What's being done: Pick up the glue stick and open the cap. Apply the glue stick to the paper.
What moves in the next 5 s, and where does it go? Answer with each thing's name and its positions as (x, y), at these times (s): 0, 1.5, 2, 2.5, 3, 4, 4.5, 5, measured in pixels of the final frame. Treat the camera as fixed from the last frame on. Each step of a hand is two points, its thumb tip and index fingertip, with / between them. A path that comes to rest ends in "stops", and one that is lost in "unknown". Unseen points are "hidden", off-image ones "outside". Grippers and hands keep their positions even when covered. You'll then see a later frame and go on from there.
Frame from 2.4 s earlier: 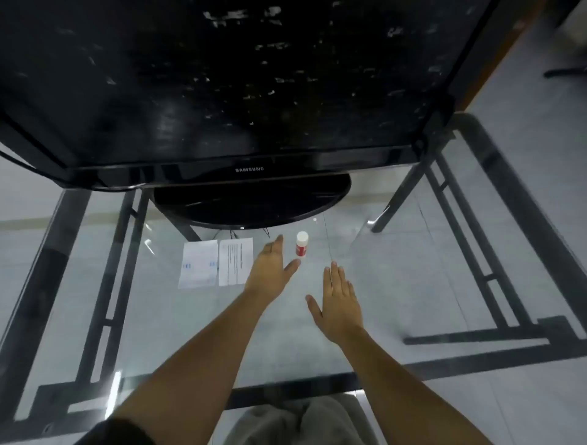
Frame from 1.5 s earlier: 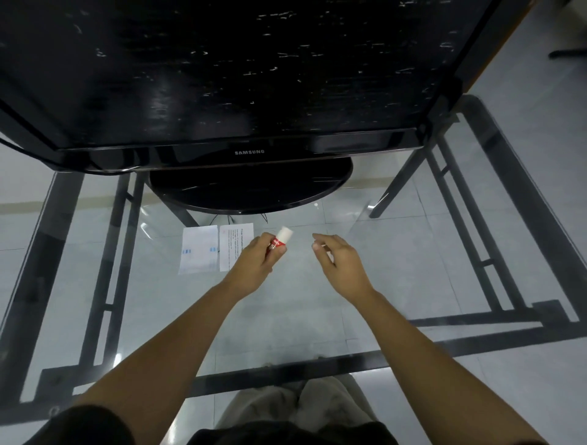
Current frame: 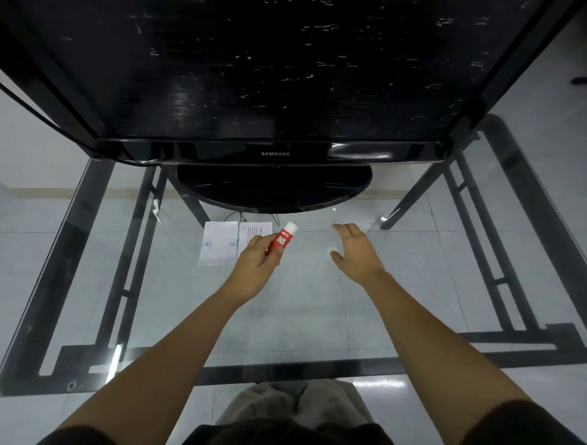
red and white glue stick: (283, 239) (305, 248) (304, 248) (304, 247) (306, 245) (242, 229) (189, 238) (250, 260)
paper sheet with black text: (254, 239) (254, 239) (254, 239) (254, 239) (254, 239) (254, 239) (256, 246) (285, 267)
left hand: (281, 246)/(282, 235) (284, 259)/(288, 260) (284, 262)/(284, 259) (286, 262)/(283, 257) (293, 264)/(287, 257) (230, 246)/(236, 238) (177, 255)/(184, 247) (239, 255)/(242, 251)
right hand: (334, 250)/(337, 224) (306, 242)/(302, 241) (305, 243)/(302, 240) (306, 242)/(303, 240) (307, 240)/(304, 241) (280, 246)/(287, 231) (259, 274)/(257, 254) (296, 285)/(289, 266)

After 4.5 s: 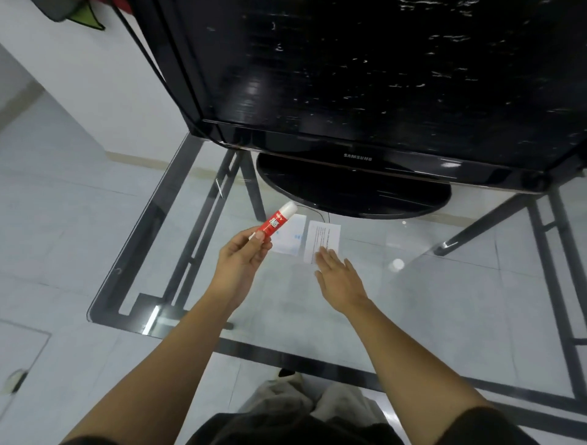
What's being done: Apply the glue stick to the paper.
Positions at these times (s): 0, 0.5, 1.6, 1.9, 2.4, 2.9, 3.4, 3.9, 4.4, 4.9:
red and white glue stick: (274, 222) (318, 254) (337, 257) (340, 247) (343, 234) (345, 242) (347, 246) (352, 243) (358, 241) (353, 257)
paper sheet with black text: (322, 243) (348, 270) stops
left hand: (262, 235)/(267, 229) (308, 248)/(312, 245) (343, 263)/(338, 257) (346, 254)/(340, 249) (350, 246)/(345, 241) (350, 251)/(345, 247) (352, 255)/(347, 250) (357, 251)/(351, 247) (364, 250)/(357, 246) (358, 266)/(353, 260)
right hand: (320, 271)/(320, 251) (354, 290)/(350, 269) (353, 289)/(358, 265) (352, 289)/(359, 265) (352, 290)/(360, 265) stops

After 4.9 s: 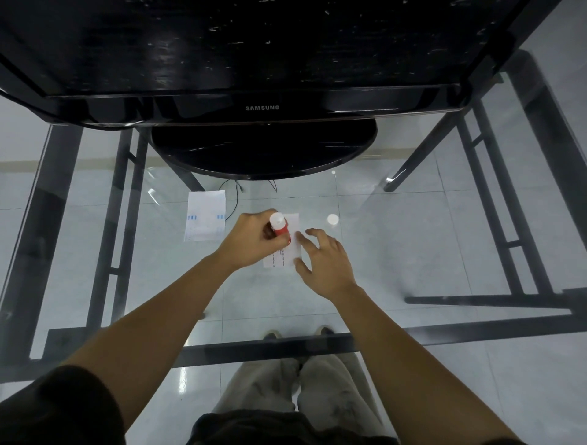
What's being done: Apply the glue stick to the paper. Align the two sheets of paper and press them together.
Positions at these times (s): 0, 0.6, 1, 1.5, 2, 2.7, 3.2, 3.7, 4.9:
red and white glue stick: (280, 226) (281, 230) (284, 228) (260, 226) (281, 205) (325, 195) stops
paper sheet with black text: (283, 243) (283, 243) (283, 243) (283, 243) (283, 243) (283, 243) (283, 243) (282, 241) (303, 238)
paper sheet with blue marks: (205, 216) (205, 216) (205, 216) (205, 216) (205, 216) (205, 216) (205, 207) (204, 217) (248, 239)
left hand: (287, 235)/(282, 229) (289, 240)/(285, 234) (292, 237)/(289, 231) (268, 231)/(265, 229) (284, 214)/(275, 209) (327, 208)/(322, 189) (221, 214)/(223, 200) (209, 234)/(207, 220) (254, 259)/(253, 240)
right hand: (294, 257)/(299, 231) (299, 258)/(299, 230) (299, 258)/(299, 230) (300, 258)/(302, 230) (317, 253)/(326, 236) (321, 259)/(340, 231) (286, 256)/(309, 236) (282, 259)/(298, 241) (303, 258)/(313, 244)

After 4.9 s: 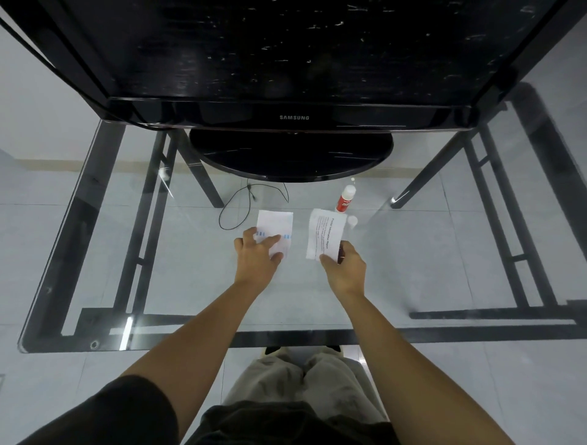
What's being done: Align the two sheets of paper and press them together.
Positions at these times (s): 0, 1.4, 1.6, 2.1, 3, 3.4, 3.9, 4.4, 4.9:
paper sheet with black text: (326, 235) (301, 225) (295, 224) (289, 236) stops
paper sheet with blue marks: (273, 234) (288, 256) (288, 256) hidden hidden hidden hidden hidden hidden
left hand: (278, 253)/(277, 236) (281, 217)/(290, 214) (278, 216)/(276, 205) (275, 237)/(269, 217) (275, 231)/(271, 218) (274, 232)/(272, 221) (273, 233)/(269, 215) stops
right hand: (325, 253)/(334, 242) (316, 233)/(324, 213) (313, 231)/(314, 215) (301, 244)/(303, 228) (300, 243)/(302, 226) (300, 242)/(302, 226) (299, 244)/(301, 227) (300, 245)/(302, 226) (299, 245)/(301, 218)

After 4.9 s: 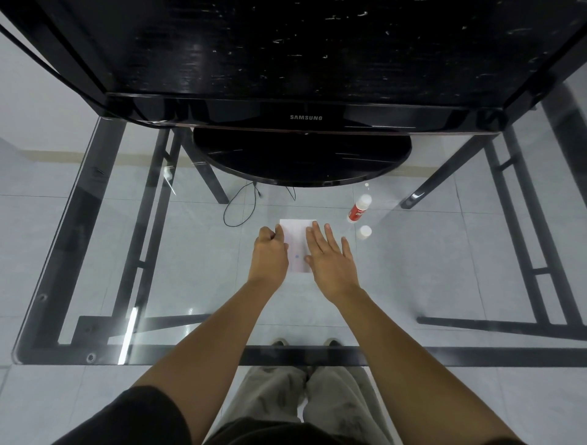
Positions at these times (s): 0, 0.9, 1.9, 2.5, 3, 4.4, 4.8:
left hand: (282, 242)/(275, 222) (283, 291)/(283, 263) (290, 277)/(287, 243) (285, 264)/(281, 229) (289, 244)/(282, 214) (287, 247)/(281, 220) (287, 248)/(281, 220)

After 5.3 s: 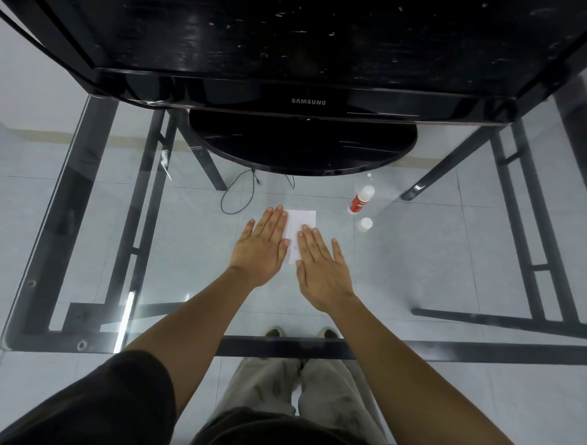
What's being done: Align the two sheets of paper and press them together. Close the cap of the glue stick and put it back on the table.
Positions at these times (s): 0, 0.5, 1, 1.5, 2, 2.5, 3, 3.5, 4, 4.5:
red and white glue stick: (360, 200) (360, 200) (360, 200) (360, 200) (360, 200) (362, 195) (353, 192) (382, 183) (407, 171) (386, 157)
left hand: (284, 238)/(280, 210) (285, 240)/(280, 210) (284, 244)/(280, 211) (285, 242)/(278, 212) (338, 214)/(329, 187) (362, 204)/(353, 192) (345, 197)/(342, 198) (357, 174)/(358, 188) (360, 181)/(363, 187) (349, 182)/(345, 173)
right hand: (299, 258)/(305, 227) (304, 238)/(308, 210) (302, 245)/(314, 211) (304, 242)/(317, 216) (356, 254)/(374, 231) (362, 261)/(386, 232) (375, 199)/(375, 189) (383, 165)/(366, 183) (427, 152)/(397, 162) (402, 137)/(374, 151)

